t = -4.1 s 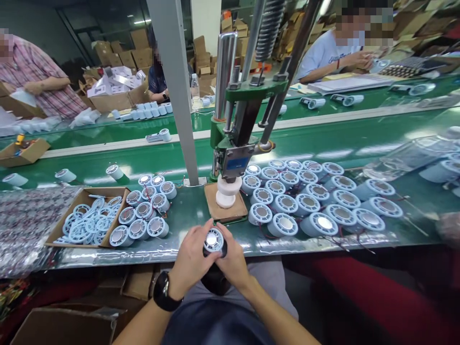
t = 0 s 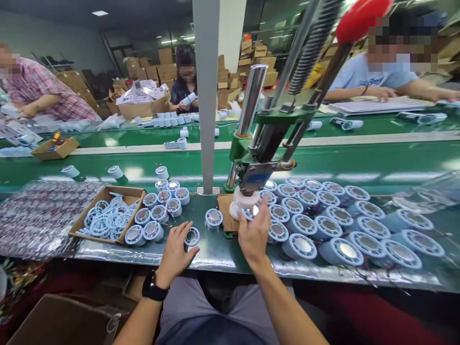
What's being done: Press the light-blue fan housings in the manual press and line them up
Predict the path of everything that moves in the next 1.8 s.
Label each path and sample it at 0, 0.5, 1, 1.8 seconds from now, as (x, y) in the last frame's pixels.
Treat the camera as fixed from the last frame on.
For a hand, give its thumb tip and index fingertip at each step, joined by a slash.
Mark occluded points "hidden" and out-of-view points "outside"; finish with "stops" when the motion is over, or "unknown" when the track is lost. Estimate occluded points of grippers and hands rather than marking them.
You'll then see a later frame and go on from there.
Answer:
light-blue fan housing: (251, 210) hidden hidden (435, 249)

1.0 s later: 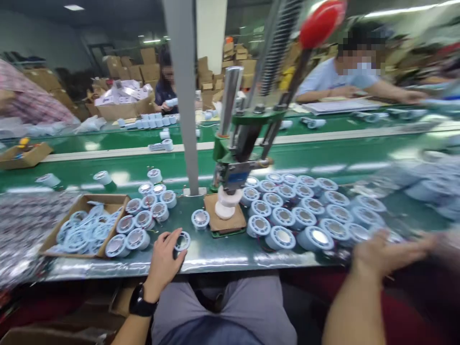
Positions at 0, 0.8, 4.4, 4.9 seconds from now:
light-blue fan housing: (201, 219) (192, 223) (229, 208) (420, 245)
left hand: (181, 248)/(181, 230) (181, 249)/(178, 232) (85, 201)/(93, 201) (102, 198)/(105, 195)

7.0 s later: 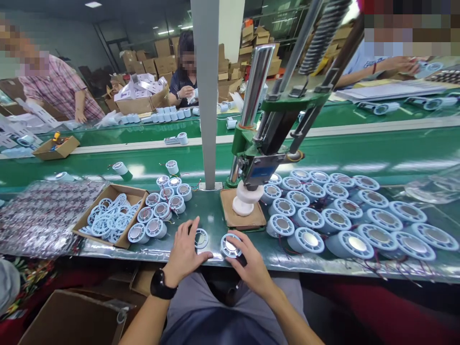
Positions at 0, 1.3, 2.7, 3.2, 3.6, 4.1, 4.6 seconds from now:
light-blue fan housing: (231, 245) (218, 241) (242, 206) (242, 206) (246, 204) (213, 223) (209, 191)
light-blue fan housing: (172, 167) (172, 167) (172, 167) (172, 167) (199, 167) (195, 195) (189, 228)
light-blue plastic ring cover: (201, 239) (219, 239) hidden hidden hidden hidden hidden
left hand: (205, 250)/(200, 219) (221, 248)/(217, 226) (117, 219)/(125, 215) (136, 193)/(142, 188) (211, 161)/(207, 158) (203, 224)/(197, 220) (126, 208)/(126, 206)
right hand: (230, 254)/(225, 239) (241, 239)/(231, 215) unknown

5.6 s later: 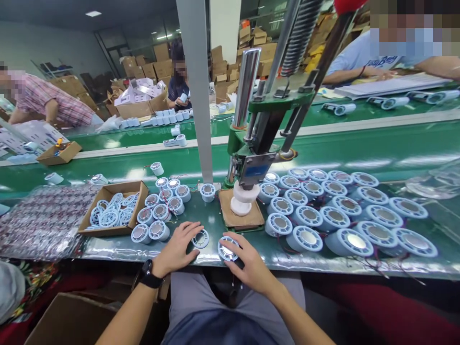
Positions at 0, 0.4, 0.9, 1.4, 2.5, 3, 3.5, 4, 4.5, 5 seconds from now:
light-blue fan housing: (228, 248) (225, 244) (219, 242) (219, 242) (240, 196) (241, 203) (241, 203) (238, 206) (197, 202) (195, 198)
light-blue fan housing: (157, 169) (157, 169) (157, 169) (157, 169) (157, 169) (157, 169) (176, 160) (190, 223) (190, 223) (194, 227)
light-blue plastic ring cover: (201, 238) (201, 233) (219, 240) (219, 240) hidden hidden hidden hidden hidden hidden
left hand: (197, 248)/(205, 226) (204, 244)/(203, 218) (216, 251)/(221, 224) (216, 251)/(217, 222) (246, 207)/(242, 186) (170, 162)/(169, 152) (187, 169)/(182, 163) (169, 216)/(163, 209) (123, 205)/(130, 196) (117, 194)/(119, 186)
right hand: (228, 258)/(219, 243) (225, 251)/(224, 230) (222, 251)/(223, 224) (223, 250)/(225, 224) unknown

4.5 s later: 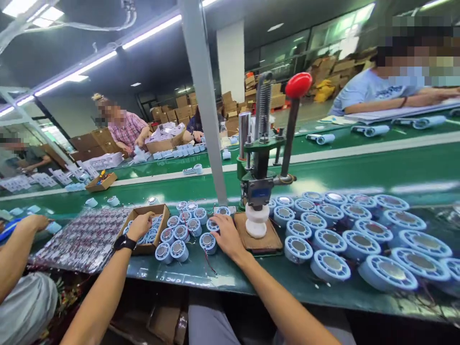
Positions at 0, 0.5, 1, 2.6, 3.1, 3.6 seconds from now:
light-blue fan housing: (208, 242) (211, 247) (248, 267) (237, 220) (248, 224) (242, 223)
light-blue fan housing: (114, 201) (114, 201) (114, 201) (114, 201) (114, 201) (176, 200)
light-blue plastic ring cover: hidden (151, 208) (220, 262) (238, 220) hidden hidden
left hand: (149, 223)/(155, 216) (147, 212)/(149, 206) (219, 266)/(223, 250) (248, 230)/(241, 214) (238, 227)/(235, 209) (180, 198)/(181, 194)
right hand: (214, 229)/(209, 220) (211, 262)/(204, 251) (246, 274)/(238, 269) unknown

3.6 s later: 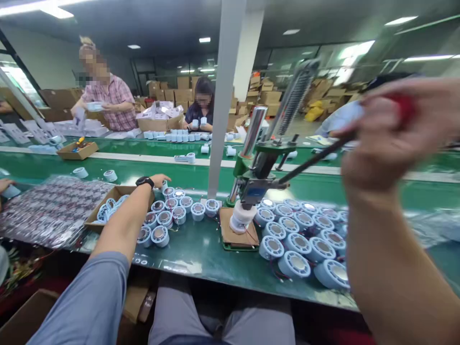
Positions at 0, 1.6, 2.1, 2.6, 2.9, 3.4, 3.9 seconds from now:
light-blue fan housing: (164, 184) (187, 247) (224, 252) (227, 256) (232, 257) (219, 254) (218, 256)
light-blue plastic ring cover: hidden hidden hidden (203, 248) (205, 250) (219, 252) (219, 253)
right hand: (359, 87)/(339, 85) (178, 260)/(182, 243) (212, 260)/(215, 249) (216, 266)/(221, 249) (227, 262)/(228, 248) (217, 262)/(225, 242) (216, 259)/(230, 237)

